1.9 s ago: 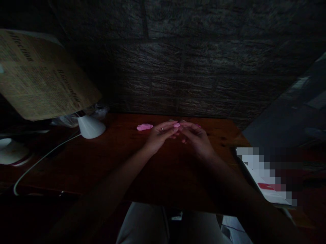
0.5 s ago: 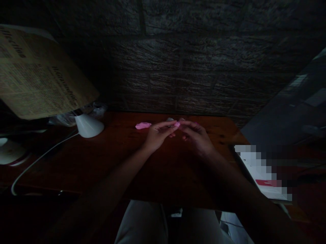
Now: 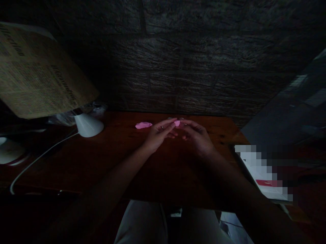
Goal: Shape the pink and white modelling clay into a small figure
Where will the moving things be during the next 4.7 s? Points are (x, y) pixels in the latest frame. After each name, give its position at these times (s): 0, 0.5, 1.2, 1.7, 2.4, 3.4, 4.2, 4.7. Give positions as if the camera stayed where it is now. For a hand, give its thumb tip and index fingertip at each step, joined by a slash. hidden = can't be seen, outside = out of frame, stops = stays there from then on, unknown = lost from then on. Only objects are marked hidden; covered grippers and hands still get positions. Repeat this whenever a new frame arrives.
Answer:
left hand: (177, 126)/(179, 120) (179, 129)/(178, 121) (180, 132)/(178, 126) (181, 132)/(179, 126) (179, 129)/(180, 123) (179, 130)/(179, 122) (176, 126)/(180, 120) (177, 127)/(179, 121)

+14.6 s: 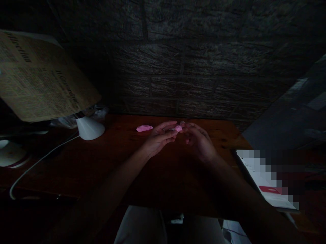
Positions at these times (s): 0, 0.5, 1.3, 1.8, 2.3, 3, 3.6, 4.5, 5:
small rounded pink clay piece: (178, 128) (175, 125) (179, 128) (175, 135) (175, 145) stops
elongated pink clay lump: (144, 128) (144, 128) (144, 128) (149, 128) (160, 141) (169, 137) (170, 136) (167, 130) (152, 131)
tiny pink clay bit: hidden hidden hidden hidden hidden hidden hidden (180, 131) (194, 124)
left hand: (177, 133)/(176, 123) (175, 126)/(175, 125) (166, 124)/(165, 121) (156, 132)/(157, 129) (169, 137)/(170, 134) (174, 127)/(175, 131) (177, 133)/(176, 132) (174, 129)/(174, 126) (156, 131)/(158, 129)
right hand: (185, 125)/(182, 125) (177, 134)/(177, 125) (176, 132)/(177, 126) (173, 139)/(173, 136) (174, 150)/(173, 145) (176, 136)/(175, 133) (177, 133)/(175, 134) (181, 128)/(180, 130) (192, 123)/(194, 120)

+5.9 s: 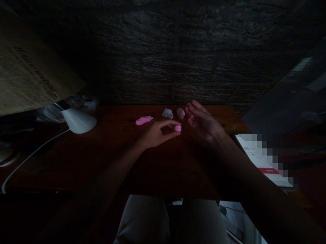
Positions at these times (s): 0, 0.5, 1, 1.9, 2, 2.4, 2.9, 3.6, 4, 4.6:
small rounded pink clay piece: (178, 128) (175, 124) (173, 122) (171, 121) stops
tiny pink clay bit: (190, 104) (183, 113) (187, 107) (186, 135) (186, 135) (178, 139) (177, 133) (175, 118) (177, 118) (174, 117)
left hand: (180, 134)/(181, 128) (179, 130)/(179, 123) (177, 127)/(177, 122) (175, 126)/(174, 121) stops
right hand: (188, 108)/(191, 103) (184, 112)/(186, 109) (186, 106)/(185, 113) (183, 124)/(180, 125) (188, 121)/(184, 122) (183, 143)/(181, 141) (180, 134)/(179, 135) (179, 124)/(179, 126) (180, 124)/(178, 122) (179, 124)/(177, 123)

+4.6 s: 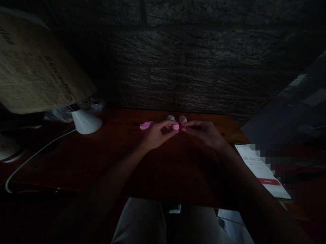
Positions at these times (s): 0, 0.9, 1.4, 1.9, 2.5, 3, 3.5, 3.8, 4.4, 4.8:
right hand: (182, 130)/(181, 129) (182, 126)/(181, 129) (183, 127)/(181, 125) (184, 122)/(182, 131) (183, 125)/(180, 126) (182, 127)/(180, 125) (178, 128)/(177, 128) (178, 129)/(178, 127) (179, 130)/(176, 127) (182, 126)/(179, 126)

